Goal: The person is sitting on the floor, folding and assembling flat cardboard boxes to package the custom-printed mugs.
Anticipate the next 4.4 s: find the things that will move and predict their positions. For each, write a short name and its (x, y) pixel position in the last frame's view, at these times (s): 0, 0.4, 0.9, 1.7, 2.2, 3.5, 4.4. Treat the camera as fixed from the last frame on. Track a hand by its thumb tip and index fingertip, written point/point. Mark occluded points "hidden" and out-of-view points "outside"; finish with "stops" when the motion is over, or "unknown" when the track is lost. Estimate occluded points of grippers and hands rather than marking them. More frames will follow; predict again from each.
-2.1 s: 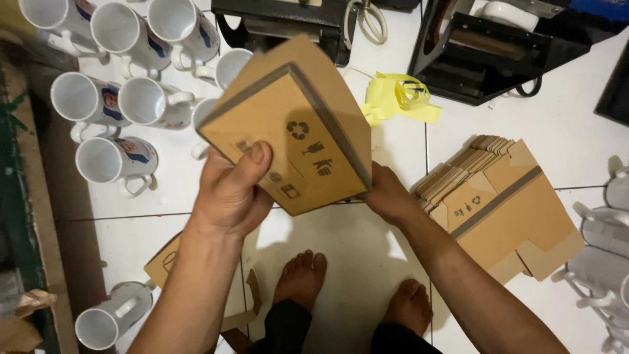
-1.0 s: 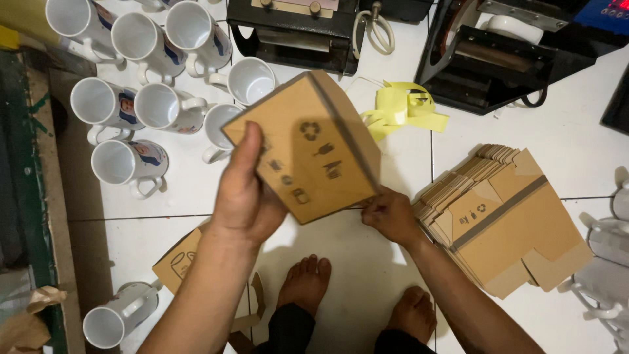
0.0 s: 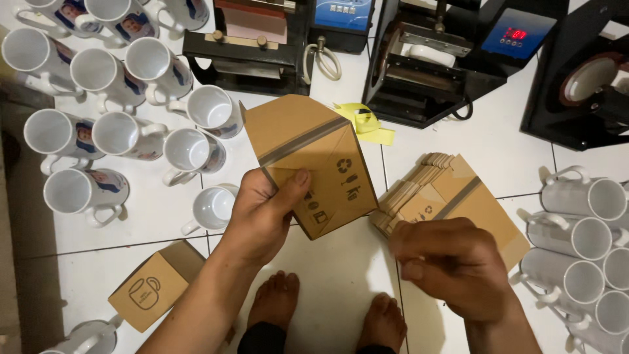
brown cardboard mug box: (310, 162) (302, 151) (313, 157) (245, 135) (226, 133) (232, 143) (224, 122)
left hand: (305, 176)/(321, 157) (331, 190)/(335, 176) (348, 208)/(353, 198) (260, 172)/(272, 156) (243, 172)/(258, 155) (231, 169)/(253, 154) (214, 147)/(234, 121)
right hand: (403, 268)/(393, 256) (398, 240)/(387, 230) (380, 245)/(383, 194) (330, 301)/(336, 292) (328, 308)/(325, 299) (315, 281)/(301, 279) (310, 204)/(307, 190)

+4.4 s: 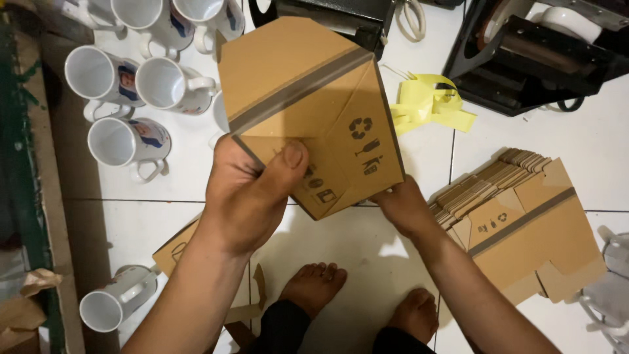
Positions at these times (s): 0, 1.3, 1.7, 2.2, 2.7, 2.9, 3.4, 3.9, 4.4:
brown cardboard mug box: (310, 113) (367, 155) (420, 164) (451, 179) (437, 170) (436, 166) (405, 177) (437, 200) (37, 205)
left hand: (298, 151)/(318, 109) (364, 188)/(382, 158) (434, 212)/(438, 189) (487, 284)/(484, 236) (479, 248)/(477, 213) (469, 236)/(467, 219) (434, 205)/(429, 188) (444, 251)/(450, 223) (157, 288)/(147, 243)
right hand: (362, 192)/(359, 175) (417, 225)/(415, 216) (477, 261)/(557, 170) (472, 247)/(527, 175) (464, 241)/(510, 178) (457, 237)/(502, 180) (435, 233)/(447, 204) (447, 263)/(446, 197) (445, 261)/(431, 202)

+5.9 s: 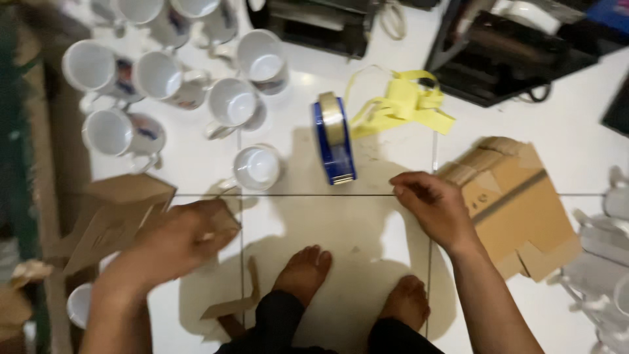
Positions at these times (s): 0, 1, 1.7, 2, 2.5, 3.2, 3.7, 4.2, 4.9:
brown cardboard mug box: (513, 211) (554, 210) (480, 222) (452, 243) (441, 267) (437, 227) (435, 204) (468, 197) (441, 184)
left hand: (234, 235)/(229, 228) (445, 205)/(445, 167) (416, 261)/(427, 127) (389, 281)/(429, 158) (384, 282)/(442, 178) (405, 194)/(399, 155) (403, 182)/(392, 147) (440, 230)/(424, 184) (420, 218)/(421, 192)
right hand: (404, 188)/(398, 183) (625, 193)/outside (533, 216)/(492, 169) outside/(449, 175) (426, 232)/(411, 190) (511, 241)/(482, 157) (474, 224)/(499, 144) (472, 220)/(511, 152) (439, 224)/(479, 151)

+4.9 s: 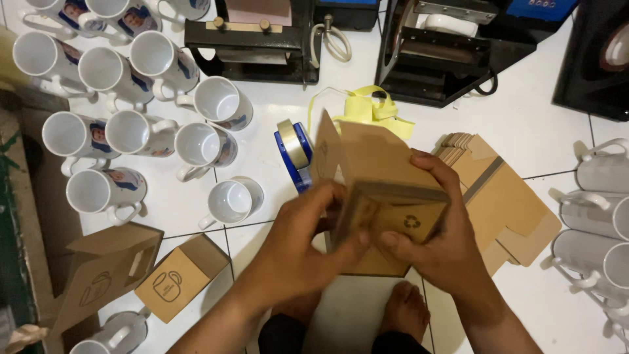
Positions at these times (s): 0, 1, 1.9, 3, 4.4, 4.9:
brown cardboard mug box: (381, 197) (315, 204) (229, 166) (255, 156) (323, 154) (294, 154)
left hand: (362, 232)/(363, 207) (318, 226)/(337, 207) (197, 203)/(208, 150) (267, 201)/(283, 158) (370, 204)/(373, 188) (336, 190)/(335, 167)
right hand: (388, 233)/(414, 160) (360, 202)/(351, 148) (305, 178)/(305, 174) (376, 187)/(369, 173) (368, 211)/(392, 147) (388, 204)/(398, 163)

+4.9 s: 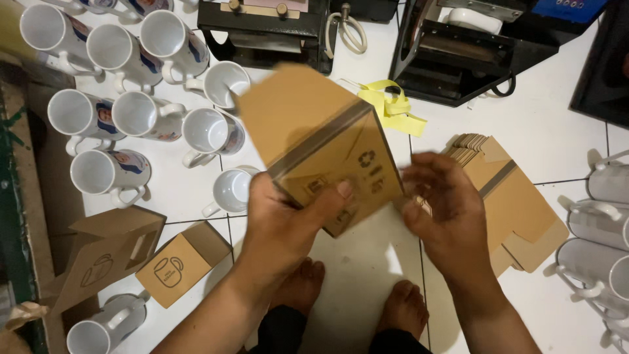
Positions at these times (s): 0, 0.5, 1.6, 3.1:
brown cardboard mug box: (319, 148) (338, 166) (308, 252) (345, 223)
brown cardboard mug box: (513, 205) (513, 205) (513, 205) (528, 217)
left hand: (349, 187)/(348, 163) (364, 249)/(362, 235) (295, 261)/(302, 246) (432, 250)/(420, 180)
right hand: (399, 204)/(411, 162) (417, 208)/(398, 161) (346, 249)/(349, 219) (628, 207)/outside

